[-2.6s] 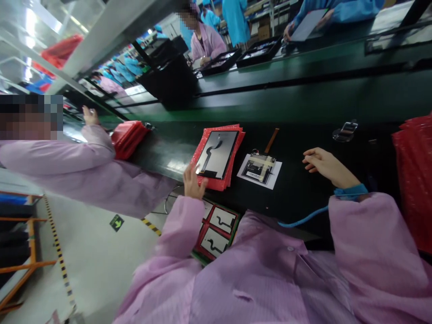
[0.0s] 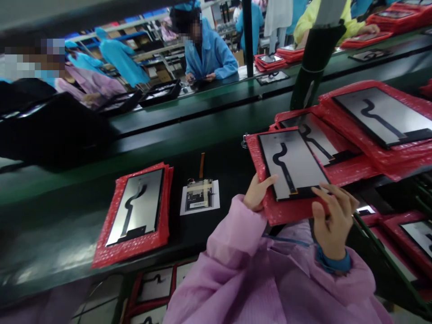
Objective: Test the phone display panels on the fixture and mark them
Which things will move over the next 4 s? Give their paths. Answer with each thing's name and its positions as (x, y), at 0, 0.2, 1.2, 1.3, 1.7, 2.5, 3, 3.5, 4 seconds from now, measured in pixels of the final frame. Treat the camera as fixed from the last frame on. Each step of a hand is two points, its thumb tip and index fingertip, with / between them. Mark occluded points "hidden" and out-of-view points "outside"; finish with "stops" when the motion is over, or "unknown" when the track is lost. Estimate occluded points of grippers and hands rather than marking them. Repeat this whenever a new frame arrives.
display panel with black flex cable: (293, 164) (258, 170) (244, 178) stops
red bubble-wrap sleeve: (292, 178) (259, 181) (245, 184) stops
blue marker pen: hidden hidden (268, 170) (268, 170) (268, 170) (257, 206) (269, 178) (257, 194) (281, 192)
blue pen cap: hidden hidden hidden hidden hidden (248, 224) (229, 207) stops
left hand: (284, 175)/(276, 170) (247, 186)/(242, 180) (242, 212)/(224, 190) (242, 211)/(226, 190) (236, 211)/(232, 193) (253, 225)/(250, 234) (229, 206)/(230, 217) stops
right hand: (312, 202)/(309, 187) (294, 190)/(295, 180) (266, 190)/(267, 183) (264, 192)/(265, 184) (282, 178)/(286, 171) (244, 214)/(250, 222) (253, 182)/(261, 183) (243, 192)/(253, 202) (267, 185)/(267, 190)

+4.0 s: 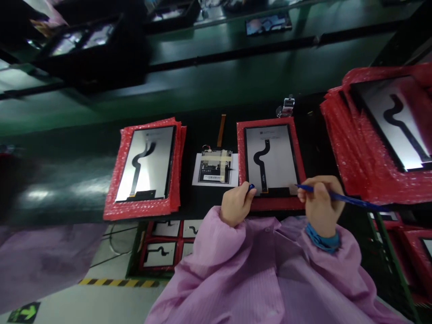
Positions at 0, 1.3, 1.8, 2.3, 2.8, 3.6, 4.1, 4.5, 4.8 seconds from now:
blue marker pen: (341, 198) outside (339, 207) (307, 205) (274, 173) (312, 136) stops
blue pen cap: (252, 187) (241, 188) (271, 211) (273, 212) hidden hidden hidden hidden hidden
orange test ribbon cable: (221, 131) (221, 131) (221, 131) (221, 131) (221, 131) (223, 125) (222, 121) (220, 125) (223, 128)
left hand: (253, 187)/(249, 195) (246, 186)/(242, 183) (279, 216)/(280, 210) (277, 217)/(279, 214) (248, 189)/(255, 196) (219, 140)/(217, 122) (220, 124)/(218, 123) (222, 123)/(222, 129) (224, 126)/(227, 134)
right hand: (314, 179)/(309, 184) outside (311, 191)/(307, 206) (276, 199)/(263, 201) (250, 175)/(249, 186) (276, 139)/(273, 132) (258, 165)/(259, 142) stops

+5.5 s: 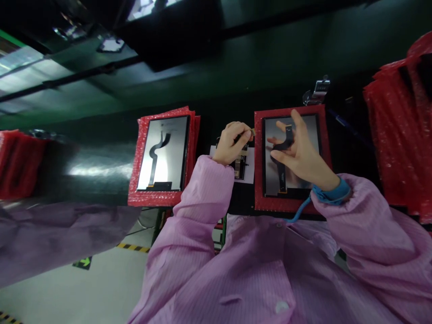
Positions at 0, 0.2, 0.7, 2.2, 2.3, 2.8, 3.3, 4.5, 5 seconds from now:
orange test ribbon cable: (248, 131) (254, 141) (258, 145) (259, 146) (259, 146) (259, 146) (259, 146) (243, 137) (243, 137)
left hand: (252, 128)/(250, 141) (253, 138)/(250, 147) (256, 149)/(254, 155) (256, 150)/(254, 156) (257, 150)/(255, 157) (257, 150)/(254, 157) (259, 150)/(254, 156) (241, 175)/(241, 164) (243, 175)/(245, 162)
right hand: (271, 151)/(282, 111) (278, 139)/(265, 153) (264, 152)/(264, 158) (263, 153)/(265, 160) (263, 153)/(265, 160) (264, 154)/(266, 162) (263, 154)/(266, 161) (277, 138)/(272, 134) (326, 164)/(319, 155)

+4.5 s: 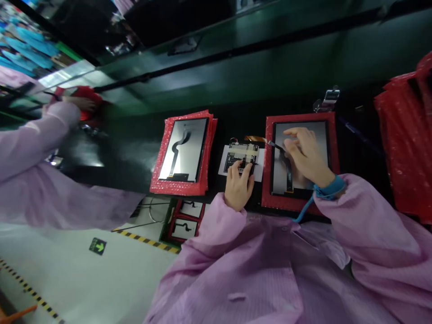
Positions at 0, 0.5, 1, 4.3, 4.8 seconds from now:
display panel with black flex cable: (300, 157) (300, 157) (300, 159) (276, 134) (275, 136)
left hand: (250, 174)/(251, 164) (252, 174)/(255, 163) (273, 192)/(279, 180) (245, 147)/(253, 136) unknown
right hand: (286, 140)/(281, 137) (332, 165)/(326, 158) (319, 195)/(326, 183) (252, 154)/(254, 109) (268, 172)/(275, 146)

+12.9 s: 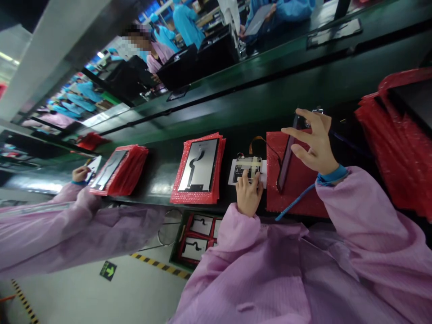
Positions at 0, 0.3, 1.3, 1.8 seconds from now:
display panel with black flex cable: (289, 151) (290, 160) (300, 165) (298, 163)
orange test ribbon cable: (257, 140) (257, 140) (257, 140) (268, 157)
left hand: (260, 181)/(259, 173) (265, 185)/(260, 171) (279, 200)/(278, 182) (266, 152)/(268, 157)
right hand: (287, 144)/(279, 131) (300, 146)/(289, 130) (305, 161)/(307, 153) (271, 160)/(271, 162)

